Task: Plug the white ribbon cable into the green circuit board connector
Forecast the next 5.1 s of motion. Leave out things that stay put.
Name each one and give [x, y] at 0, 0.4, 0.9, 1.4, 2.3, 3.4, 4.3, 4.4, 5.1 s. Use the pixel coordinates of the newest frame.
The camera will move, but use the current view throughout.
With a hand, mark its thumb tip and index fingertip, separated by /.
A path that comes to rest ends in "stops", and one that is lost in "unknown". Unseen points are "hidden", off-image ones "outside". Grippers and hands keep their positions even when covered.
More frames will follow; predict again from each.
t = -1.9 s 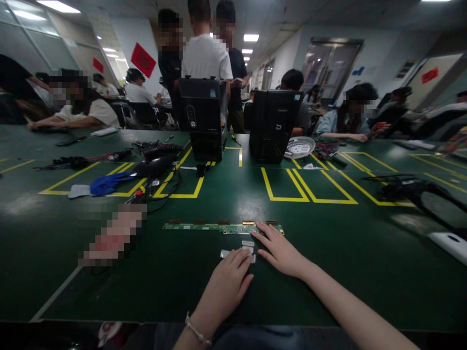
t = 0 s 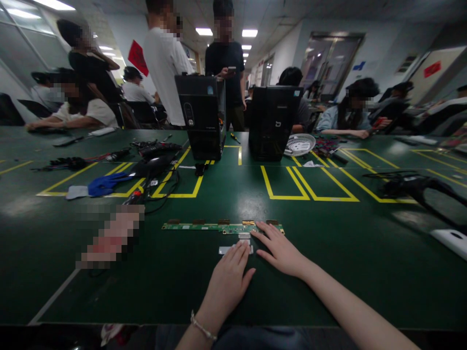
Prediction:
white ribbon cable with blue end: [225, 251] [225, 251] [225, 251] [224, 251] [224, 250] [228, 278] [228, 260] stops
left hand: [250, 267]/[251, 247] [255, 272]/[252, 249] [252, 268]/[249, 247] [250, 265]/[248, 246] [251, 267]/[249, 245] [242, 262]/[251, 246] [193, 257]/[198, 245] stops
right hand: [258, 251]/[251, 233] [258, 252]/[251, 233] [258, 251]/[251, 232] [257, 252]/[251, 232] [258, 253]/[251, 232] [258, 254]/[251, 232] [259, 247]/[251, 232] [262, 244]/[250, 235] [254, 264]/[243, 240]

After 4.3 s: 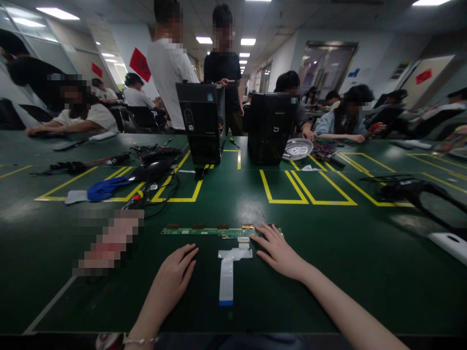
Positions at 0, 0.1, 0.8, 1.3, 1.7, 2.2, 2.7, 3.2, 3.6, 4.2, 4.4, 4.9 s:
long green circuit board: [222, 232] [222, 232] [222, 232] [281, 223] [347, 234] [379, 229] [382, 227] [385, 226] [385, 226] [389, 228] stops
white ribbon cable with blue end: [228, 265] [228, 265] [228, 265] [274, 245] [325, 238] [354, 228] [356, 224] [357, 221] [361, 224] [365, 234] [354, 234] [255, 252]
right hand: [259, 252]/[250, 237] [261, 248]/[249, 240] [253, 268]/[243, 245] [298, 261]/[292, 238] [352, 261]/[352, 245] [377, 248]/[386, 244] unknown

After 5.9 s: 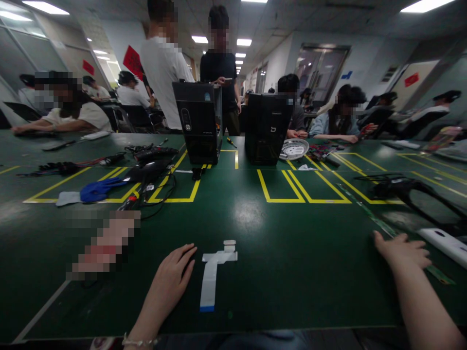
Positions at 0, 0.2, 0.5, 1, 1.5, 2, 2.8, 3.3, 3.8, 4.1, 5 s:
long green circuit board: [385, 227] [385, 227] [379, 228] [344, 225] [311, 222] [231, 228] [221, 230] stops
white ribbon cable with blue end: [211, 268] [211, 268] [211, 268] [211, 268] [211, 268] [211, 268] [211, 268] [230, 255] [221, 254] [222, 252] [221, 250]
left hand: [192, 262]/[196, 248] [193, 261]/[196, 248] [192, 262]/[196, 248] [192, 262]/[197, 248] [192, 262]/[196, 248] [192, 262]/[196, 248] [192, 261]/[196, 248] [227, 266]/[231, 250] [252, 272]/[246, 246] stops
right hand: [378, 229]/[406, 236] [380, 232]/[402, 242] [377, 235]/[394, 242] unknown

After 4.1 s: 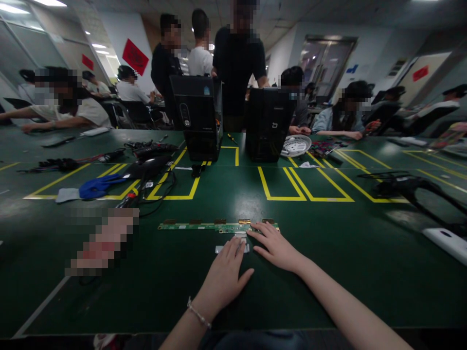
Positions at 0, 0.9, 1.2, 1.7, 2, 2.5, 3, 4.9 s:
long green circuit board: [219, 227] [219, 226] [219, 227] [219, 227] [219, 229] [221, 229] [219, 227] [377, 226]
white ribbon cable with blue end: [221, 250] [220, 248] [220, 248] [221, 251] [220, 253] [224, 258] [224, 259] [350, 221]
left hand: [252, 270]/[246, 244] [254, 271]/[246, 243] [253, 270]/[245, 242] [257, 263]/[246, 241] [259, 262]/[246, 241] [219, 251]/[221, 232] [185, 259]/[187, 240] [185, 260]/[187, 244]

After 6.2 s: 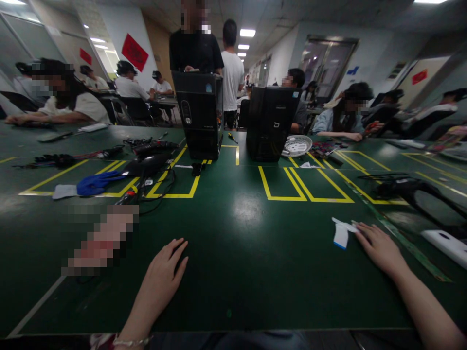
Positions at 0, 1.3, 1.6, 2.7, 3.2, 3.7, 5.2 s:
long green circuit board: [384, 223] [384, 223] [384, 223] [360, 234] [332, 220] [261, 216] [224, 224]
white ribbon cable with blue end: [341, 229] [228, 258] stops
left hand: [186, 258]/[187, 242] [220, 273]/[231, 261] [221, 275]/[232, 264] [222, 274]/[233, 263] [221, 273]/[233, 264] [221, 275]/[233, 265] [223, 277]/[233, 268]
right hand: [356, 233]/[355, 226] [249, 273]/[235, 248] [288, 226]/[288, 212] [384, 263]/[395, 250] [358, 243]/[365, 233] [295, 234]/[298, 218] [260, 242]/[253, 229]

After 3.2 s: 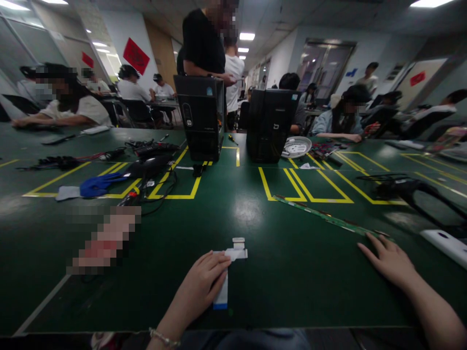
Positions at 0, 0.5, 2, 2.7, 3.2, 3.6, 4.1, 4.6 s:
long green circuit board: [333, 221] [262, 216] [225, 224] [226, 224] [222, 227] stops
white ribbon cable with blue end: [231, 256] [231, 256] [231, 256] [221, 254] [224, 247] stops
left hand: [223, 273]/[234, 263] [223, 275]/[235, 265] [225, 276]/[235, 267] [247, 273]/[249, 251] [248, 264]/[252, 246] [251, 265]/[250, 245] [253, 268]/[251, 245] [257, 269]/[250, 244]
right hand: [358, 243]/[366, 234] [296, 234]/[298, 218] [261, 242]/[254, 230] [261, 244]/[253, 229] [258, 248]/[250, 231] stops

